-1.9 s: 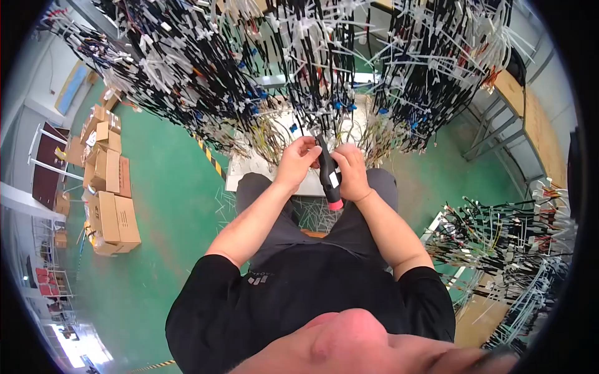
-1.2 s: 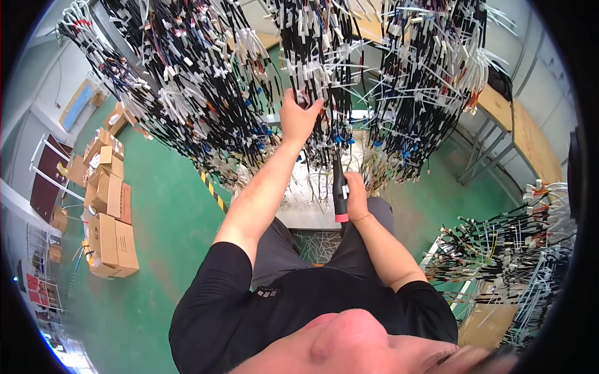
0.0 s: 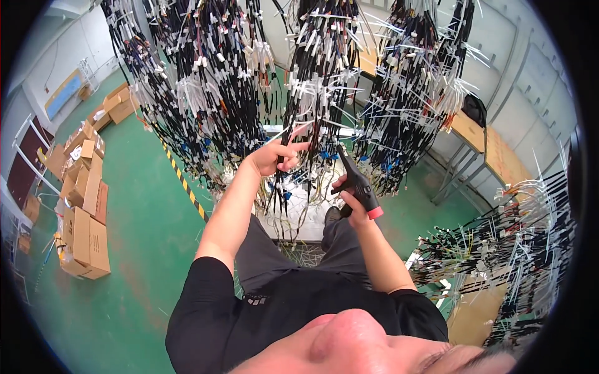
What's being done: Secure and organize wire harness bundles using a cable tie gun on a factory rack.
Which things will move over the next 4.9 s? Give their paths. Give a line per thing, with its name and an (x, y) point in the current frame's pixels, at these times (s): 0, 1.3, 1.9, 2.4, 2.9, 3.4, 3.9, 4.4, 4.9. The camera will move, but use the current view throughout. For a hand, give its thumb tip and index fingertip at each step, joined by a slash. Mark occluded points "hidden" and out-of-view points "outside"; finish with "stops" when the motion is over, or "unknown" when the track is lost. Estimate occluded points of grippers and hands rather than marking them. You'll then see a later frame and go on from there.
black cable tie gun with red cap: (359, 185) (368, 148) (384, 159) (389, 156) (384, 159) (371, 146) (360, 160) (372, 149) (345, 167)
black wire harness bundle: (295, 136) (304, 142) (303, 142) (304, 136) (302, 143) (299, 143) (290, 142) (278, 138) (282, 142)
left hand: (293, 157)/(306, 129) (293, 146)/(317, 154) (295, 148)/(309, 149) (315, 155)/(318, 153) (310, 151)/(309, 157) (305, 154)/(304, 164) (294, 157)/(294, 168) (269, 149)/(271, 170) (293, 164)/(290, 156)
right hand: (340, 195)/(342, 177) (351, 160)/(349, 132) (359, 168)/(362, 139) (373, 174)/(369, 152) (365, 173)/(362, 150) (357, 168)/(342, 150) (360, 149)/(342, 136) (357, 157)/(349, 138) (324, 181)/(321, 160)

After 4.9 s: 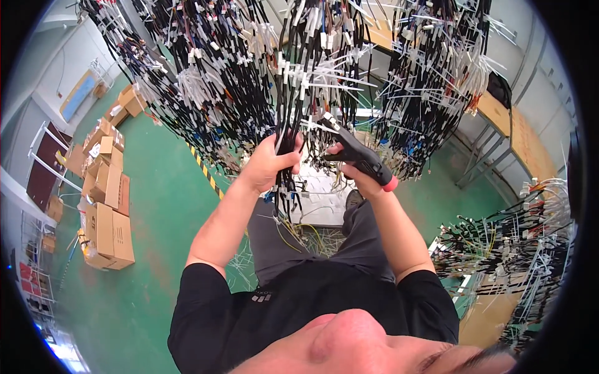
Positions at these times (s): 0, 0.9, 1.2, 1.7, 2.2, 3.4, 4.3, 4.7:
black cable tie gun with red cap: (360, 155) (347, 141) (362, 147) (386, 151) (381, 166) (387, 169) (389, 125) (388, 125)
black wire harness bundle: (287, 131) (301, 128) (299, 125) (299, 124) (299, 123) (307, 120) stops
left hand: (300, 155)/(298, 146) (316, 146)/(313, 141) (313, 136)/(312, 134) (310, 136)/(309, 138) (318, 140)/(314, 141) (309, 133)/(318, 131) (312, 129)/(315, 128) (314, 133)/(317, 134)
right hand: (338, 170)/(334, 148) (337, 151)/(330, 125) (347, 158)/(342, 127) (376, 166)/(367, 145) (377, 163)/(362, 141) (375, 164)/(378, 145) (378, 150)/(367, 127) (378, 149)/(365, 131)

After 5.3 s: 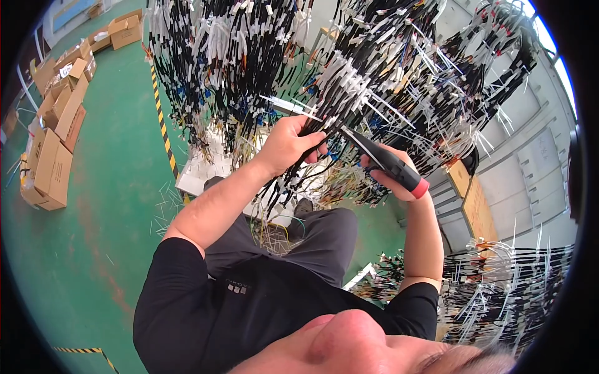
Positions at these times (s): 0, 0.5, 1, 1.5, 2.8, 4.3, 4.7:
black cable tie gun with red cap: (388, 164) (361, 182) (380, 180) (385, 180) (378, 178) (354, 189) (360, 180)
left hand: (323, 133)/(325, 136) (323, 134)/(324, 131) (322, 133)/(330, 130) (327, 132)/(333, 136) (323, 133)/(322, 128) (316, 130)/(319, 125) (305, 107)/(318, 105)
right hand: (371, 172)/(366, 159) (363, 184)/(368, 161) (360, 189)/(363, 166) (364, 193)/(365, 168) (365, 187)/(365, 159) (351, 191)/(364, 170) (343, 186)/(356, 163)

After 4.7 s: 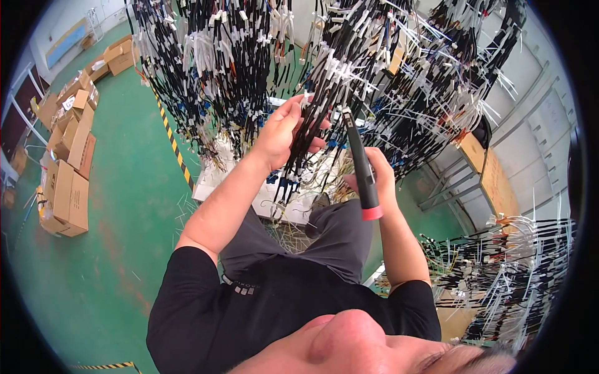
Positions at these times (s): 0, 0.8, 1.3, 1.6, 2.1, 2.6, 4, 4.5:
black cable tie gun with red cap: (362, 168) (359, 152) (357, 162) (354, 168) (326, 169) (347, 168) (355, 130) (355, 143)
black wire harness bundle: (314, 112) (289, 110) (302, 108) (304, 106) (305, 106) (306, 100) (305, 86) (309, 86)
left hand: (296, 103)/(309, 99) (296, 112)/(317, 103) (302, 127)/(317, 98) (303, 122)/(321, 103) (316, 135)/(310, 97) (290, 100)/(298, 93) (285, 81)/(294, 85) (293, 93)/(299, 85)
right hand: (346, 177)/(356, 151) (346, 162)/(342, 139) (342, 165)/(343, 144) (340, 169)/(346, 162) (338, 172)/(339, 148) (344, 170)/(350, 145) (339, 149)/(337, 123) (341, 159)/(338, 125)

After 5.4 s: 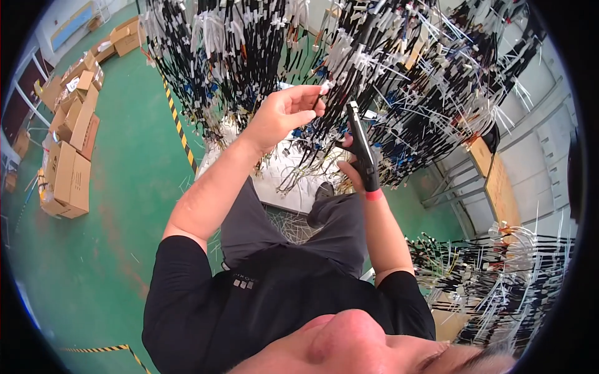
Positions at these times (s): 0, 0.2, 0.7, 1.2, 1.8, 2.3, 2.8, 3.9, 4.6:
black cable tie gun with red cap: (362, 152) (356, 148) (338, 154) (367, 158) (378, 172) (393, 182) (440, 157) (418, 132) (425, 125)
black wire harness bundle: (332, 98) (326, 95) (345, 78) (350, 73) (351, 81) (352, 90) (335, 84) (346, 81) (329, 75)
left hand: (311, 114)/(320, 92) (312, 110)/(314, 85) (342, 113)/(328, 70) (363, 82)/(356, 60) (369, 93)/(368, 78) (369, 90)/(368, 89) (354, 90)/(347, 92) (344, 87)/(341, 72) (339, 76)/(338, 85)
right hand: (335, 164)/(344, 137) (330, 158)/(338, 138) (338, 157)/(347, 139) (356, 155)/(368, 140) (361, 172)/(372, 157) (370, 182)/(381, 167) (413, 167)/(418, 138) (396, 144)/(395, 123) (407, 129)/(416, 104)

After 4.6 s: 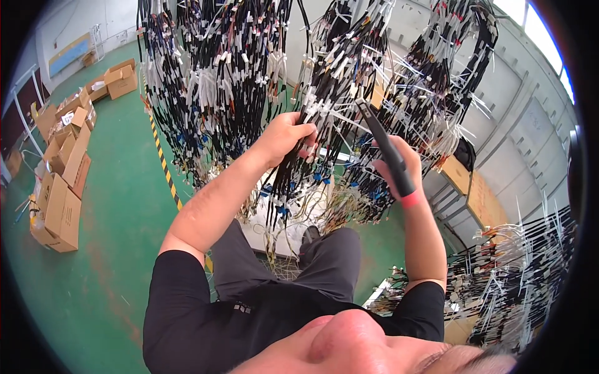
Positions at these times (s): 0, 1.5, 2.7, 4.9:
black cable tie gun with red cap: (390, 154) (388, 143) (364, 166) (380, 113)
black wire harness bundle: (307, 123) (310, 124) (307, 125) (323, 126)
left hand: (315, 123)/(315, 131) (328, 149)/(309, 138) (319, 142)/(312, 139) (325, 125)/(330, 137)
right hand: (375, 161)/(381, 139) (372, 157)/(367, 139) (364, 163)/(371, 154) (361, 140)/(357, 121)

